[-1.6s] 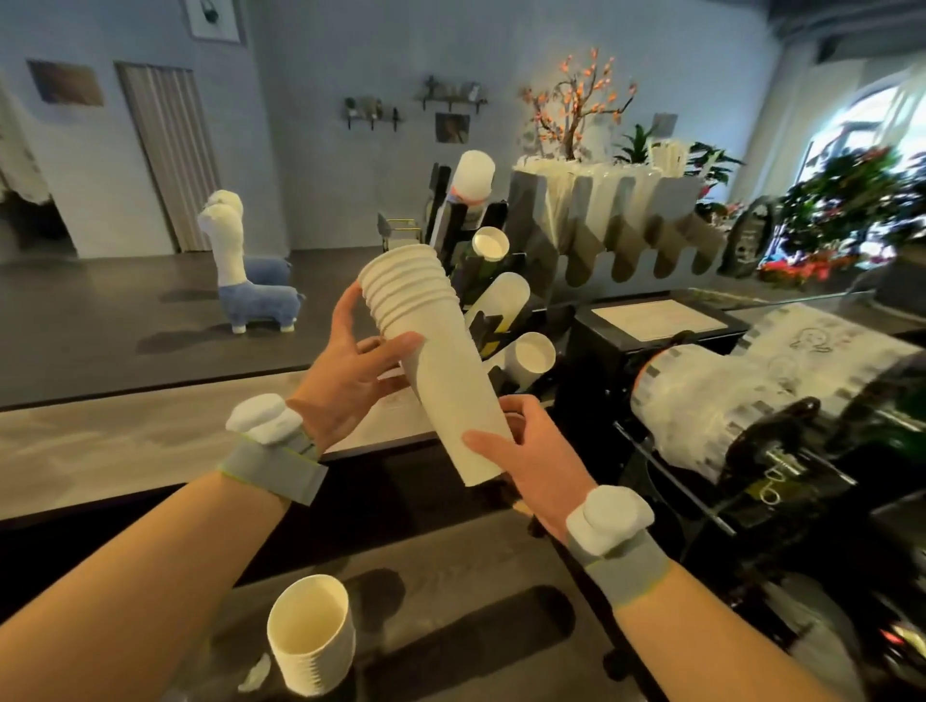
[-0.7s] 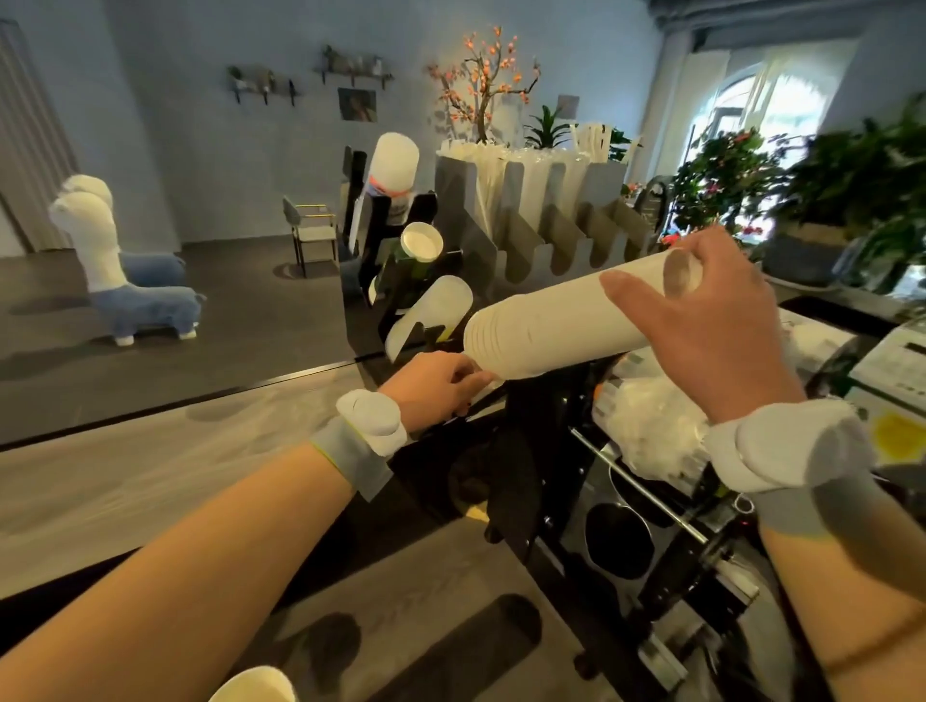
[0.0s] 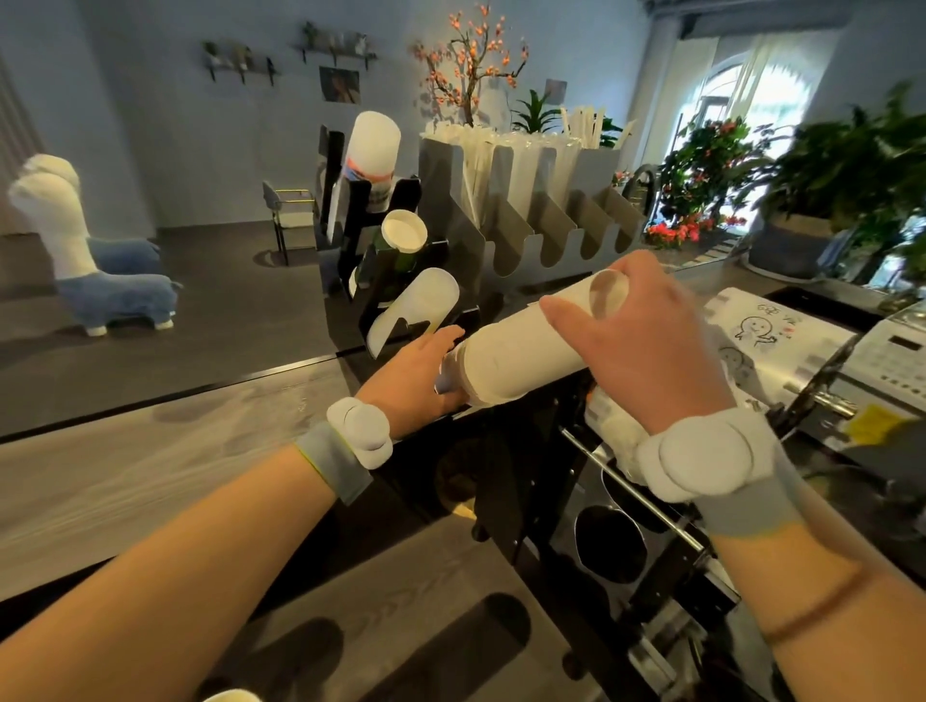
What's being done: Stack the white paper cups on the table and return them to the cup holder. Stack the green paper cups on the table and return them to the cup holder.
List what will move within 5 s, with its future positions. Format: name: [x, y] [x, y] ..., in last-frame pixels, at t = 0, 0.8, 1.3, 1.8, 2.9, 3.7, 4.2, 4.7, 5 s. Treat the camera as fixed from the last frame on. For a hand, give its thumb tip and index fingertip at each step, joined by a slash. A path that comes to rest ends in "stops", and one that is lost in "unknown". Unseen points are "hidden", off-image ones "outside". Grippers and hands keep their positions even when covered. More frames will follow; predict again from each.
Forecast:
stack of white paper cups: [532, 344] [478, 347] [472, 349] [477, 371] stops
stack of green paper cups: [231, 696] [231, 696] [231, 696] [231, 696] outside [275, 400] [352, 275] [466, 131] [482, 164]
left hand: [472, 394]/[462, 324] [474, 385]/[464, 321] [469, 392]/[455, 334] [348, 515]/[349, 489] outside/[222, 626] [188, 407]/[105, 292] [174, 250]/[154, 198] [370, 224]/[360, 223] [402, 237]/[385, 235]
right hand: [549, 290]/[599, 276] [474, 339]/[501, 287] [468, 358]/[497, 314] [388, 497]/[400, 435] outside/[250, 674] [255, 570]/[287, 518] [354, 368]/[380, 345] outside [499, 47]/[540, 43]

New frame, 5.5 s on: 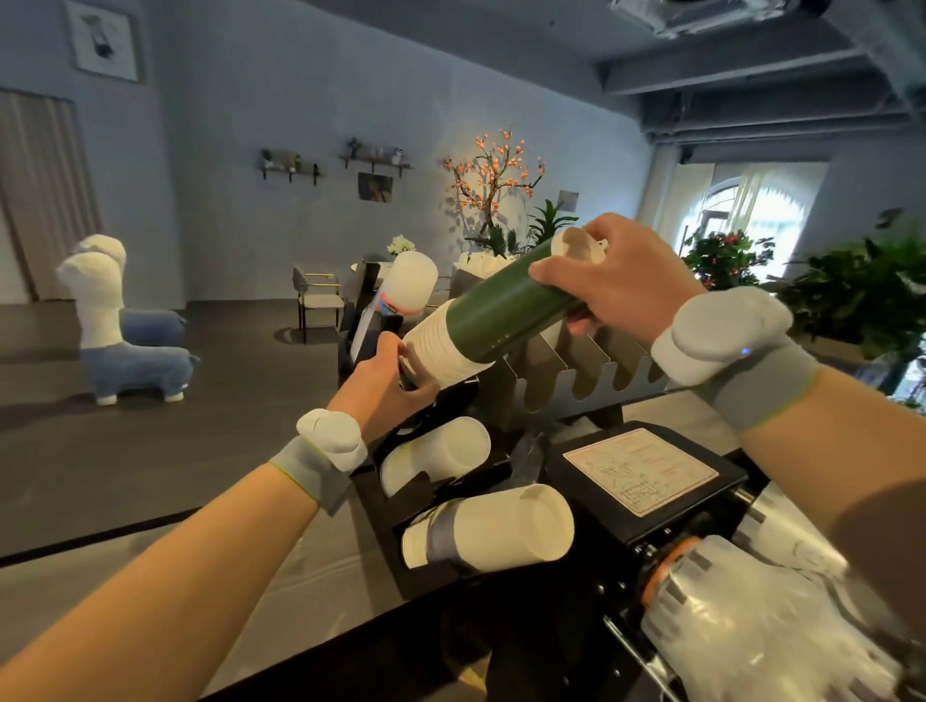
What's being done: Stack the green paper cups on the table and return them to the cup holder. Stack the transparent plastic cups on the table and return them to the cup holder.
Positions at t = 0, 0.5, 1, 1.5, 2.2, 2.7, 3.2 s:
stack of green paper cups: [499, 311] [442, 348] [438, 355] [433, 345] stops
left hand: [434, 381]/[405, 351] [438, 385]/[424, 330] [417, 403]/[394, 362] [206, 571]/[216, 548] outside outside outside
right hand: [530, 258]/[562, 240] [443, 340]/[461, 297] [447, 352]/[480, 291] [327, 410]/[369, 355] outside outside outside

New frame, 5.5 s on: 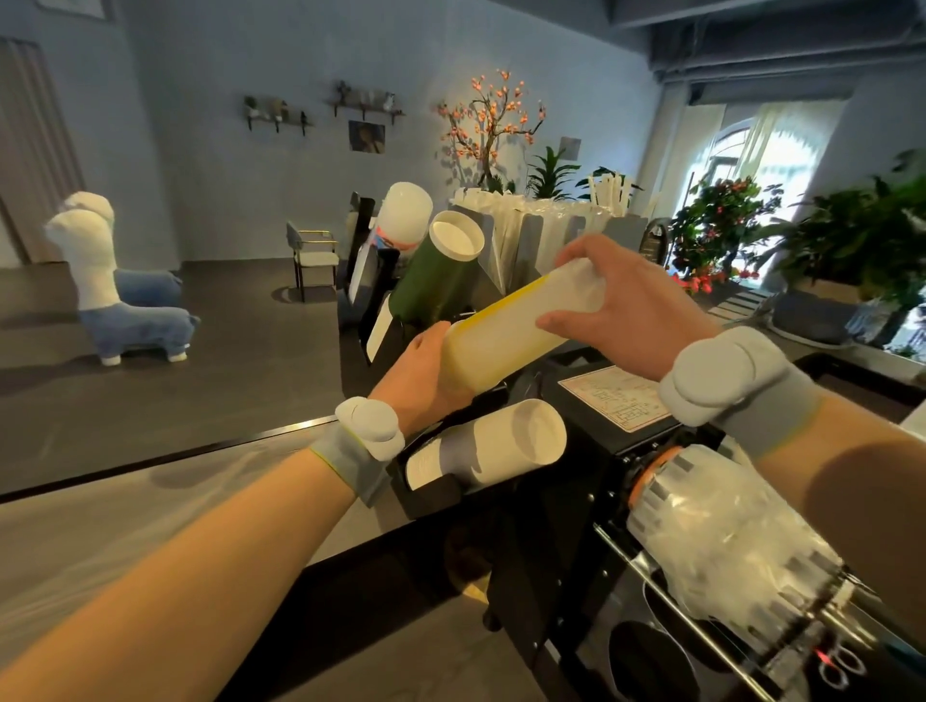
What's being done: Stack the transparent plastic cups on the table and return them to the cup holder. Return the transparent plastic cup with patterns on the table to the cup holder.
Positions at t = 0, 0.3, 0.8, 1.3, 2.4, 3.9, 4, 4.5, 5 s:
stack of translucent plastic cups with yellow mark: [518, 327] [485, 347] [462, 366] stops
patterned transparent plastic cup: outside outside outside outside outside [300, 235] [392, 203] [497, 134] [441, 161]
left hand: [486, 380]/[449, 302] [479, 390]/[452, 324] [454, 398]/[431, 350] [189, 612]/[198, 593] outside [5, 194]/[187, 207] [118, 195]/[269, 166] [444, 202]/[429, 122] [418, 228]/[401, 164]
right hand: [539, 312]/[555, 259] [502, 350]/[495, 290] [467, 372]/[486, 314] [236, 597]/[260, 514] outside [310, 339]/[416, 235] [479, 226]/[500, 181] [535, 79]/[556, 53] [449, 122]/[457, 70]

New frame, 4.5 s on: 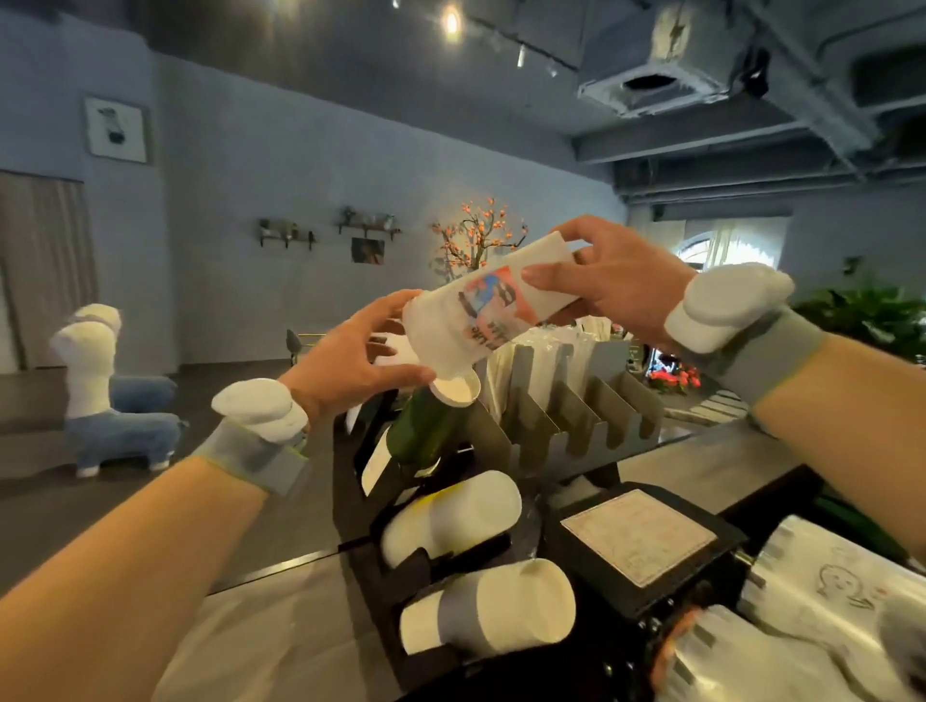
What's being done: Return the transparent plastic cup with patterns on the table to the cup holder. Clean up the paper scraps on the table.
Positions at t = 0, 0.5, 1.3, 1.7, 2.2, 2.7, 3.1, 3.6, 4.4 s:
patterned transparent plastic cup: [489, 305] [437, 312] [412, 345] [405, 358] [405, 358] hidden hidden hidden hidden
left hand: [443, 367]/[429, 293] [417, 369]/[402, 312] [401, 367]/[387, 341] [350, 401]/[349, 397] outside outside outside outside outside
right hand: [521, 273]/[537, 246] [446, 289]/[452, 246] [406, 335]/[412, 308] [382, 309]/[390, 293] outside outside outside outside outside

